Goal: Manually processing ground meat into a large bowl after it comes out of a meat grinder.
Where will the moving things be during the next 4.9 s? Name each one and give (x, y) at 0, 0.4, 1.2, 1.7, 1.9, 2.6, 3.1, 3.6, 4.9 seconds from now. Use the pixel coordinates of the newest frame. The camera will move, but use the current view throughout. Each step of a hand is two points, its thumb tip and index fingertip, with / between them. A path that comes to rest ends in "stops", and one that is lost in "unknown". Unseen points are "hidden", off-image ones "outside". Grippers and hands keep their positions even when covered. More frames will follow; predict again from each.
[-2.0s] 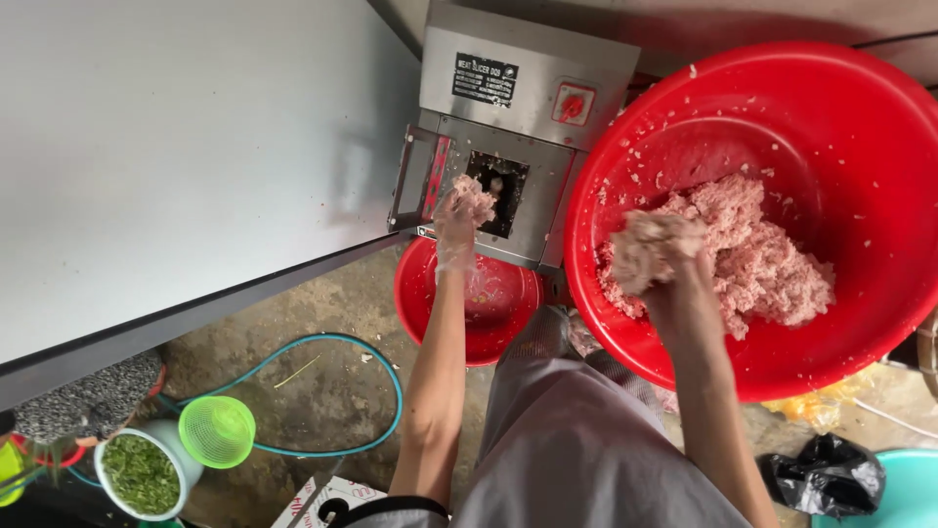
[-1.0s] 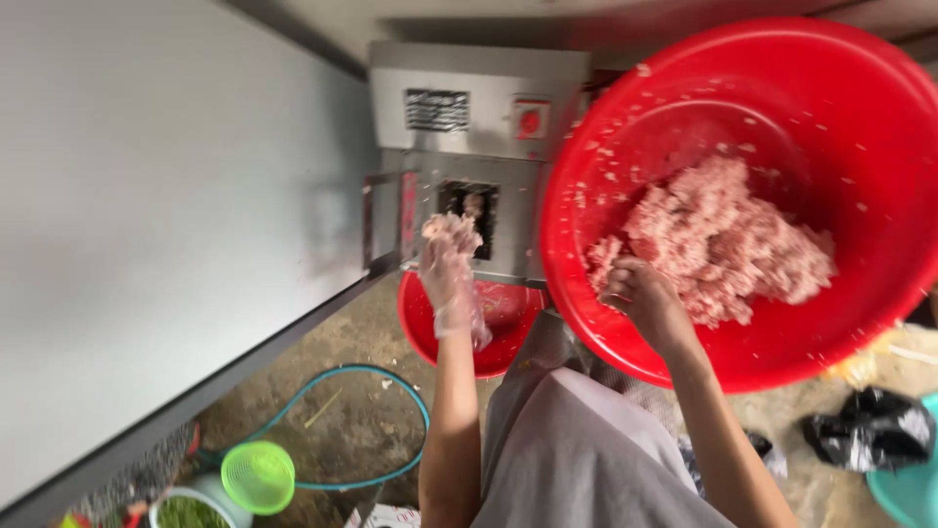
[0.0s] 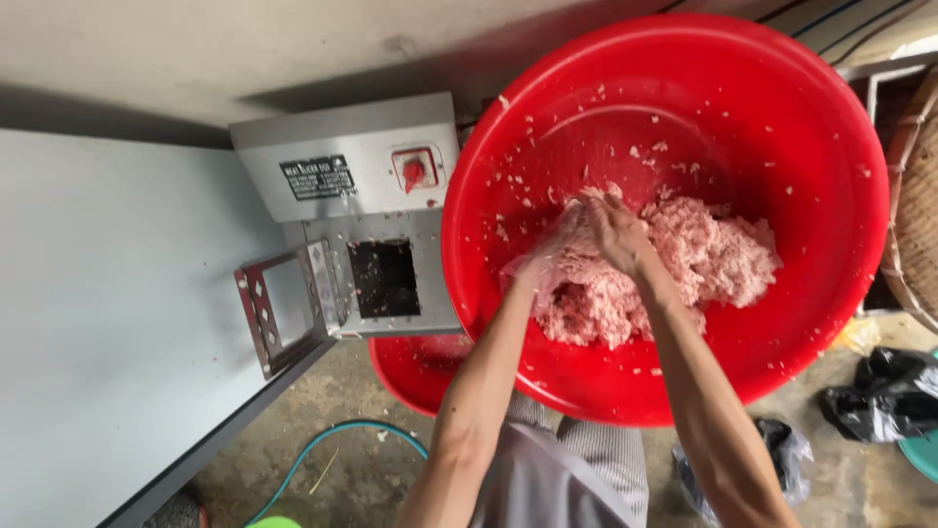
pink ground meat: (645, 264) (609, 256) (639, 291) (663, 290) (661, 291) (659, 299) (657, 311) (657, 311) (665, 283)
left hand: (564, 217)/(586, 215) (533, 290)/(554, 276) (576, 318)/(588, 297) (431, 329)/(475, 301) (386, 314)/(393, 282) (391, 319)/(389, 299) (407, 319)/(404, 302) (402, 330)/(407, 319) (606, 333)/(601, 291)
right hand: (593, 209)/(589, 184) (621, 307)/(648, 259) (643, 320)/(652, 284) (687, 304)/(686, 285) (675, 303)/(672, 288) (560, 313)/(559, 284) (417, 306)/(424, 288) (641, 323)/(627, 323) (631, 329)/(613, 306)

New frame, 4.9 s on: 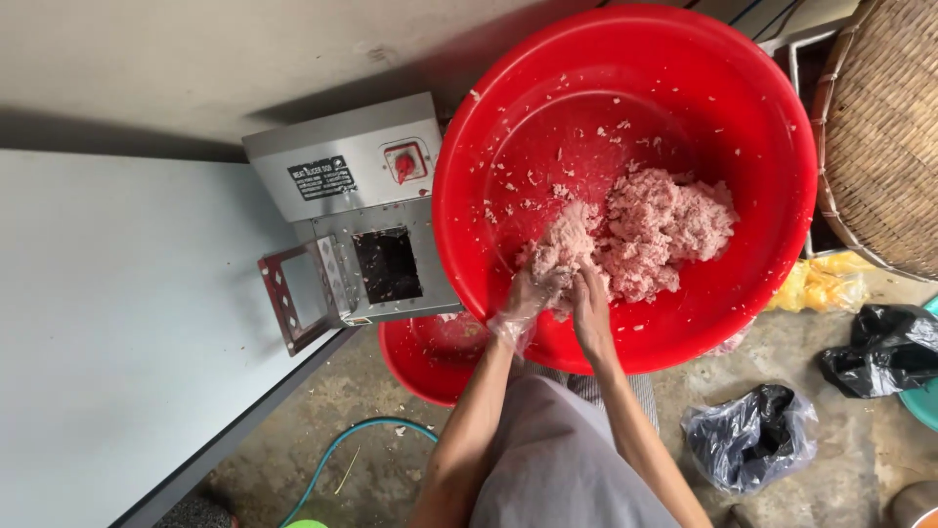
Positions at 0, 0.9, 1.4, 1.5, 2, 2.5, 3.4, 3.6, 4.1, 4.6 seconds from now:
pink ground meat: (630, 238) (636, 253) (655, 258) (651, 260) (659, 258) (659, 258) (631, 257) (615, 254) (643, 276) (643, 276)
left hand: (567, 277)/(565, 245) (369, 298)/(385, 270) (396, 265)/(396, 255) (380, 273)/(383, 263) (392, 293)/(393, 277) (556, 261)/(558, 243) (557, 278)/(542, 259) (505, 287)/(492, 263) (381, 339)/(369, 309) (358, 313)/(360, 319)
right hand: (593, 274)/(580, 260) (628, 266)/(620, 253) (504, 273)/(493, 266) (466, 272)/(457, 267) (438, 277)/(432, 262) (634, 303)/(641, 301) (619, 288)/(610, 264) (628, 281)/(619, 274) (417, 328)/(415, 294) (413, 311)/(405, 288)

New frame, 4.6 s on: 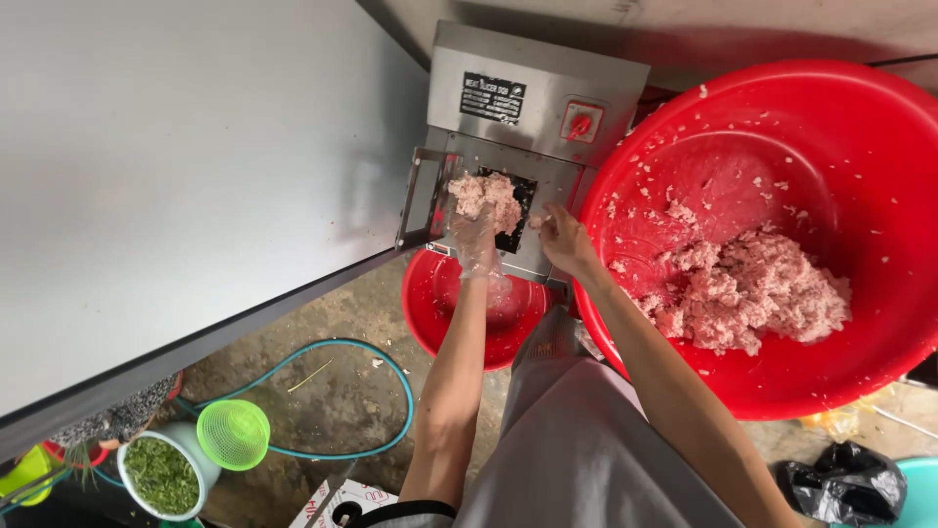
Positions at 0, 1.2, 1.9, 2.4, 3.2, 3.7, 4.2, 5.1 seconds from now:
pink ground meat: (747, 290) (747, 290) (747, 290) (768, 317) (723, 293) (706, 275) (837, 324) (760, 279)
left hand: (491, 203)/(487, 211) (503, 209)/(499, 215) (691, 291)/(695, 274) (763, 319)/(743, 296) (725, 313)/(725, 254) (651, 252)/(657, 246) (542, 214)/(552, 202) (538, 211)/(537, 200)
right hand: (547, 223)/(545, 200) (541, 226)/(535, 195) (754, 356)/(758, 354) (763, 353)/(726, 342) (735, 296)/(729, 281) (769, 282)/(739, 262) (813, 324)/(826, 296) (784, 283)/(794, 252)

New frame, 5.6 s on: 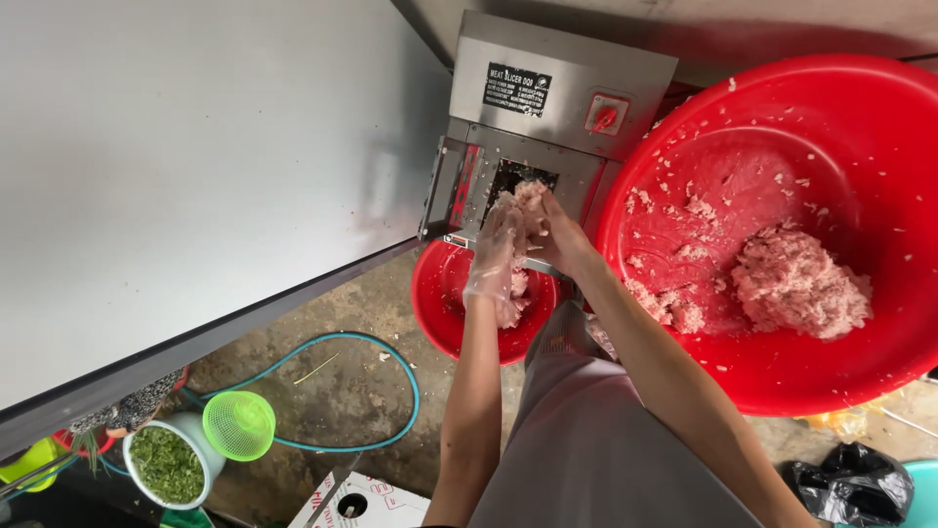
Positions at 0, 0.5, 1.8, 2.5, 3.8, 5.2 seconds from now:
pink ground meat: (525, 208) (836, 276) (836, 295) (713, 277) (596, 237) (707, 305)
left hand: (513, 211)/(510, 197) (531, 200)/(529, 186) (831, 264)/(836, 265) (645, 263)/(640, 265) (446, 208)/(450, 199) (642, 258)/(641, 235)
right hand: (546, 192)/(539, 190) (648, 229)/(628, 234) (812, 300)/(813, 298) (736, 293)/(728, 278) (593, 228)/(595, 208) (705, 342)/(700, 345)

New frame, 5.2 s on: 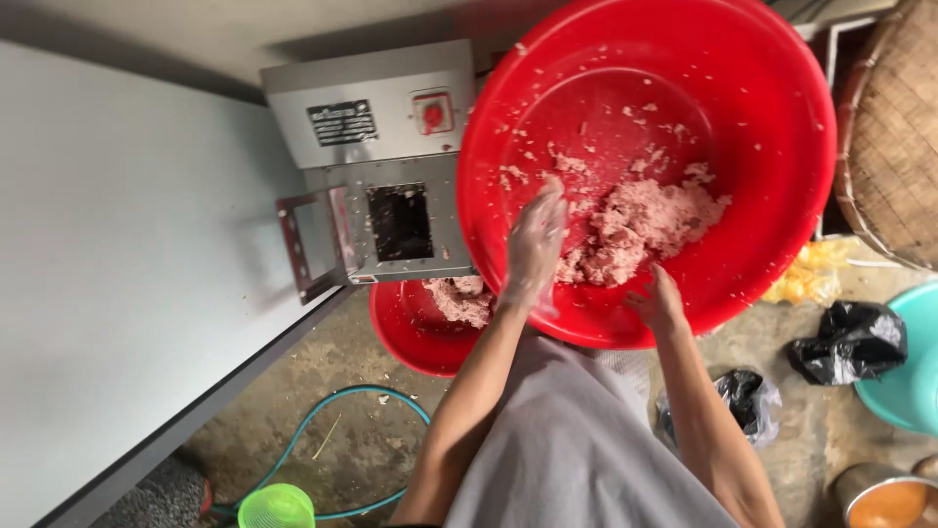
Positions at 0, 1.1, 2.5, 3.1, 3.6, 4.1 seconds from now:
pink ground meat: (645, 226) (586, 218) (676, 205) (679, 200) (652, 204) (607, 241)
left hand: (546, 218)/(538, 196) (556, 227)/(576, 203) (399, 227)/(386, 231) (595, 164)/(579, 148) (663, 212)/(626, 191) (584, 218)/(607, 212)
right hand: (654, 262)/(655, 265) (678, 220)/(651, 209) (647, 253)/(638, 251) (717, 195)/(749, 184) (702, 196)/(682, 191) (615, 260)/(646, 201)

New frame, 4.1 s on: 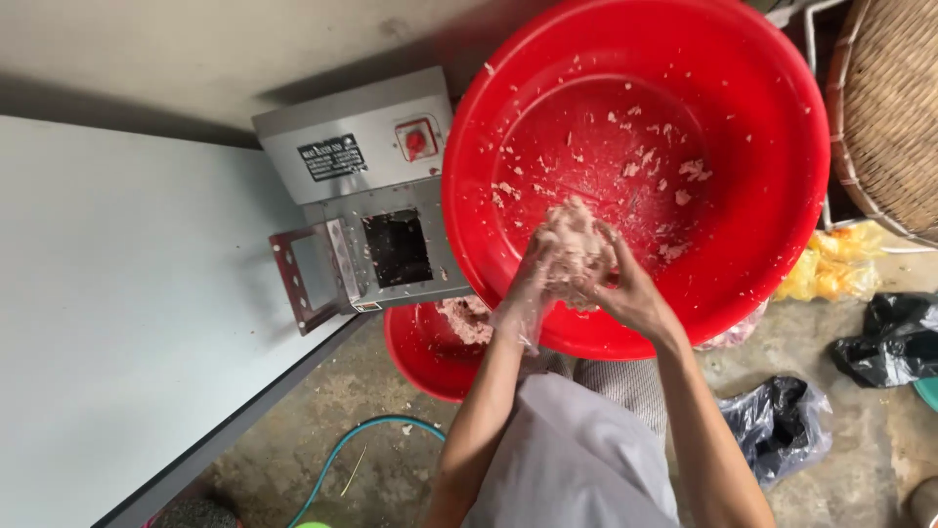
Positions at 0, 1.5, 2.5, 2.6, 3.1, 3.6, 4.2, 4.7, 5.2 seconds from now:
pink ground meat: (575, 252) (668, 239) (668, 249) (662, 245) (460, 241) (401, 236) hidden hidden hidden
left hand: (542, 233)/(574, 222) (386, 318)/(400, 264) (436, 212)/(428, 201) (407, 226)/(415, 221) (347, 298)/(362, 269) (408, 274)/(380, 257) (497, 197)/(479, 175) (581, 229)/(577, 205) (672, 241)/(680, 234)
right hand: (576, 275)/(605, 211) (674, 235)/(668, 222) (669, 245)/(666, 234) (662, 245)/(665, 231) (432, 254)/(441, 222) (439, 250)/(430, 239) (647, 256)/(649, 257) (678, 233)/(673, 218) (668, 296)/(671, 298)

